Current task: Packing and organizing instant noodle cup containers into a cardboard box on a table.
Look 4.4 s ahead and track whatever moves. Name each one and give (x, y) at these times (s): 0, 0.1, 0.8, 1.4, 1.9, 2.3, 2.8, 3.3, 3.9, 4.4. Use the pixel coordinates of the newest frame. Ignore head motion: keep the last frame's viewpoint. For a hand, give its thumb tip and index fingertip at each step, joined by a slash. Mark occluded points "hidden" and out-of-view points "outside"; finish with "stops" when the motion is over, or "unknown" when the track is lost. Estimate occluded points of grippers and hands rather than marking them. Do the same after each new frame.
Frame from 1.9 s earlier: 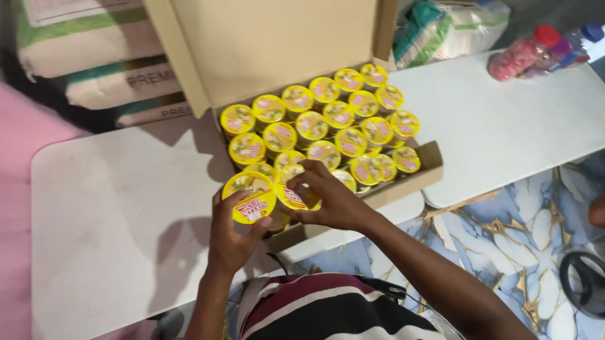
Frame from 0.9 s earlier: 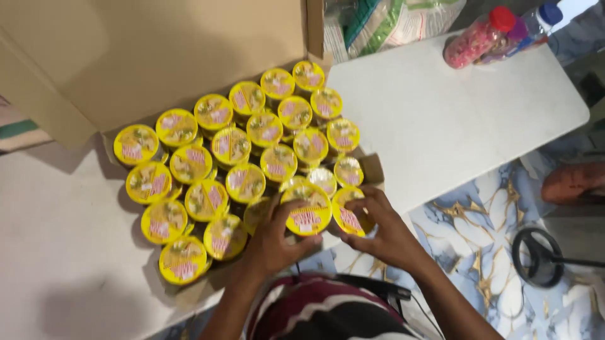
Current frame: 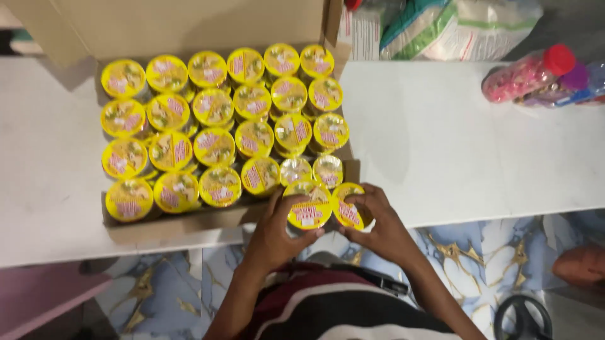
yellow-lidded noodle cup: (307, 205) (310, 206) (311, 208) (304, 180) (302, 175) (303, 183) stops
yellow-lidded noodle cup: (351, 205) (353, 205) (353, 197) (342, 172) (337, 169) (337, 174) stops
left hand: (321, 233)/(305, 199) (324, 234)/(307, 198) (331, 235)/(311, 202) (314, 203)/(296, 154) (311, 200)/(297, 154) (313, 203)/(299, 160) (313, 200)/(294, 164) (313, 203)/(295, 165) stops
right hand: (343, 232)/(349, 201) (344, 231)/(349, 200) (345, 221)/(350, 192) (332, 193)/(344, 161) (328, 191)/(339, 158) (331, 196)/(339, 165) (336, 198)/(341, 167) (335, 202)/(339, 171) stops

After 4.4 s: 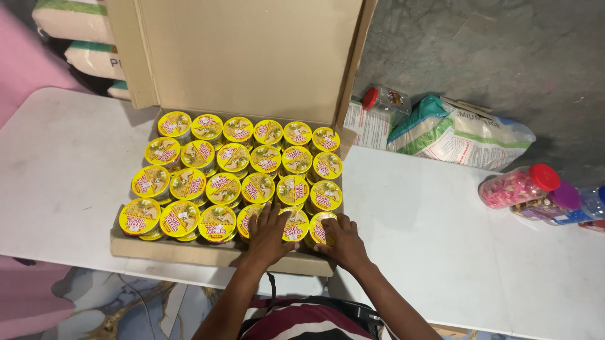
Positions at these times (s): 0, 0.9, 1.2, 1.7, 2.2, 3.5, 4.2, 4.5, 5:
yellow-lidded noodle cup: (150, 183) (150, 183) (163, 193) (127, 179) (63, 193) (63, 193) (63, 193) (63, 193) (68, 195)
yellow-lidded noodle cup: (187, 184) (187, 184) (187, 184) (194, 194) (133, 193) (87, 250) (87, 250) (87, 250) (91, 258)
yellow-lidded noodle cup: (140, 216) (140, 216) (140, 216) (140, 216) (140, 216) (119, 177) (104, 160) stops
yellow-lidded noodle cup: (180, 218) (180, 218) (180, 218) (180, 218) (180, 218) (185, 240) (107, 212) (127, 227) (121, 225)
yellow-lidded noodle cup: (163, 151) (163, 151) (163, 151) (163, 151) (163, 151) (163, 151) (163, 151) (163, 151) (149, 164)
left hand: (296, 248)/(287, 212) (189, 222)/(169, 200) (163, 208)/(147, 173) (131, 192)/(114, 157) (81, 192)/(78, 170) (99, 173)/(104, 167) (70, 203)/(57, 201) (73, 245)/(78, 238) (73, 200)/(69, 202)
right hand: (317, 250)/(324, 223) (283, 241)/(289, 210) (217, 231)/(223, 201) (180, 208)/(191, 181) (96, 209)/(112, 179) (185, 238)/(190, 223) (114, 198)/(119, 195) (128, 215)/(130, 206) (145, 162)/(152, 152)

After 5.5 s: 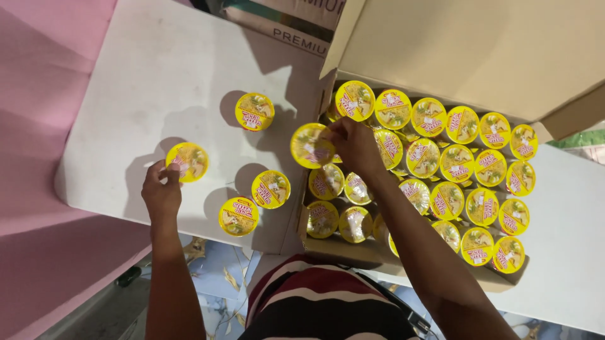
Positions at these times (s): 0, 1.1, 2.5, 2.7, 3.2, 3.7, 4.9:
yellow-lidded noodle cup: (313, 145) (228, 161) stops
yellow-lidded noodle cup: (354, 100) (361, 103) (190, 110) (186, 113) stops
yellow-lidded noodle cup: (385, 148) (383, 155) (264, 148) stops
yellow-lidded noodle cup: (392, 109) (392, 109) (392, 109) (392, 109) (394, 112) (369, 116) (160, 72)
yellow-lidded noodle cup: (412, 196) (412, 196) (412, 196) (412, 196) (422, 199) (404, 195) (214, 75)
left hand: (175, 164)/(163, 162) (355, 100)/(353, 74) (175, 113)/(174, 113) (164, 118)/(156, 115) (393, 118)/(379, 104) (362, 124)/(352, 112) (156, 77)/(125, 62)
right hand: (329, 135)/(333, 129) (376, 164)/(398, 135) (277, 141)/(280, 134) (286, 144)/(288, 132) (428, 198)/(438, 176) (416, 186)/(420, 178) (270, 71)/(269, 65)

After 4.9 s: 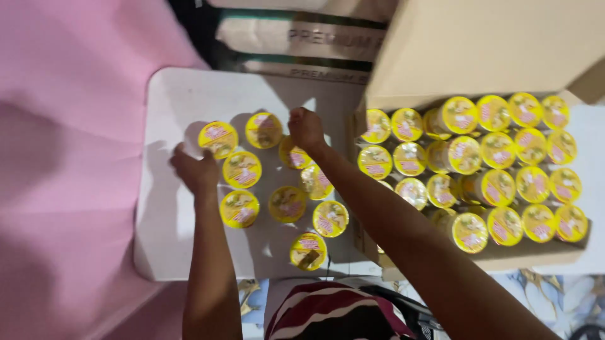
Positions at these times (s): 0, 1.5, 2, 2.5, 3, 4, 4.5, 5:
yellow-lidded noodle cup: (498, 187) (315, 220) (249, 255) (266, 254) stops
yellow-lidded noodle cup: (464, 155) (458, 159) (438, 181) (359, 168) (197, 197) (229, 189) stops
yellow-lidded noodle cup: (504, 226) (504, 226) (504, 226) (504, 226) (504, 226) (510, 221) (503, 219) (493, 180)
left hand: (206, 151)/(180, 146) (306, 229)/(292, 218) (241, 264)/(233, 259) (256, 239)/(232, 225) (194, 206)/(184, 199) (411, 206)/(403, 195) (473, 235)/(463, 216) (471, 230)/(461, 214)
right hand: (298, 117)/(295, 112) (441, 165)/(447, 148) (438, 179)/(438, 164) (380, 159)/(381, 145) (272, 230)/(264, 215) (529, 204)/(530, 195) (507, 244)/(510, 204) (491, 205)/(502, 169)

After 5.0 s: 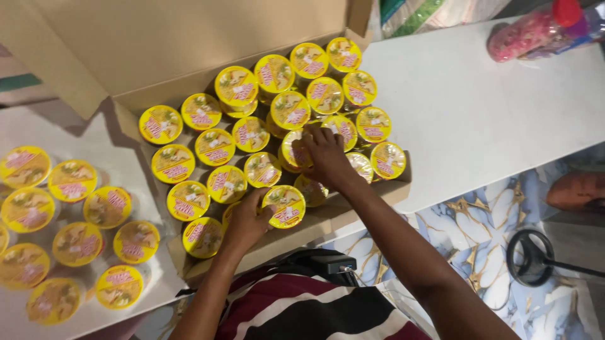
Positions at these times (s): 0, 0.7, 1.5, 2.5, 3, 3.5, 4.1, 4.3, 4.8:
yellow-lidded noodle cup: (356, 169) (356, 169) (356, 169) (356, 169) (356, 169) (356, 169) (356, 169) (356, 169) (352, 158)
yellow-lidded noodle cup: (284, 206) (303, 193) (316, 192) (263, 209) (66, 273) outside outside stops
yellow-lidded noodle cup: (236, 86) (236, 86) (236, 86) (220, 73) (212, 104) (70, 120) (39, 127) stops
left hand: (276, 208)/(272, 192) (296, 191)/(292, 176) (280, 201)/(270, 192) (257, 206)/(255, 190) (95, 271)/(83, 258) outside outside outside (267, 149)/(255, 137)
right hand: (305, 174)/(304, 136) (309, 224)/(299, 178) (317, 213)/(318, 173) (231, 77)/(230, 52) (223, 96)/(227, 80) (93, 114)/(108, 115) (132, 118)/(134, 111) (140, 161)/(141, 155) (345, 159)/(350, 141)

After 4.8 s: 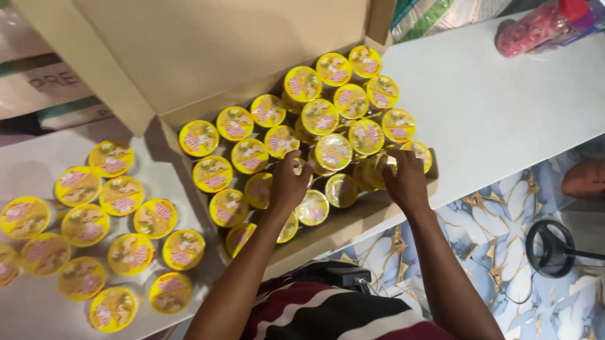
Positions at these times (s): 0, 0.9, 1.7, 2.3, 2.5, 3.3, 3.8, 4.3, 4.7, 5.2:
yellow-lidded noodle cup: (389, 168) (279, 188) (55, 273) (33, 289) stops
yellow-lidded noodle cup: (333, 152) (193, 231) outside outside stops
yellow-lidded noodle cup: (320, 116) (320, 116) (320, 116) (320, 116) (320, 116) (318, 120) (301, 143) (40, 322) (15, 339) (26, 316)
yellow-lidded noodle cup: (366, 136) (366, 136) (366, 136) (366, 136) (366, 136) (362, 139) (357, 148) (147, 247) (76, 311) (56, 313)
left hand: (312, 163)/(299, 153) (194, 243)/(181, 226) (20, 288)/(13, 286) (18, 305)/outside (75, 286)/(44, 294) (313, 129)/(301, 124) (293, 148)/(287, 138) (67, 320)/(52, 310) (44, 337)/(36, 336) (46, 320)/(46, 317)
right hand: (385, 170)/(390, 152) (288, 178)/(297, 174) (53, 258)/(55, 249) (111, 259)/(112, 253) (216, 239)/(214, 232) (358, 143)/(367, 126) (358, 140)/(362, 131) (151, 230)/(153, 220) (71, 298)/(73, 288) (68, 291)/(66, 286)

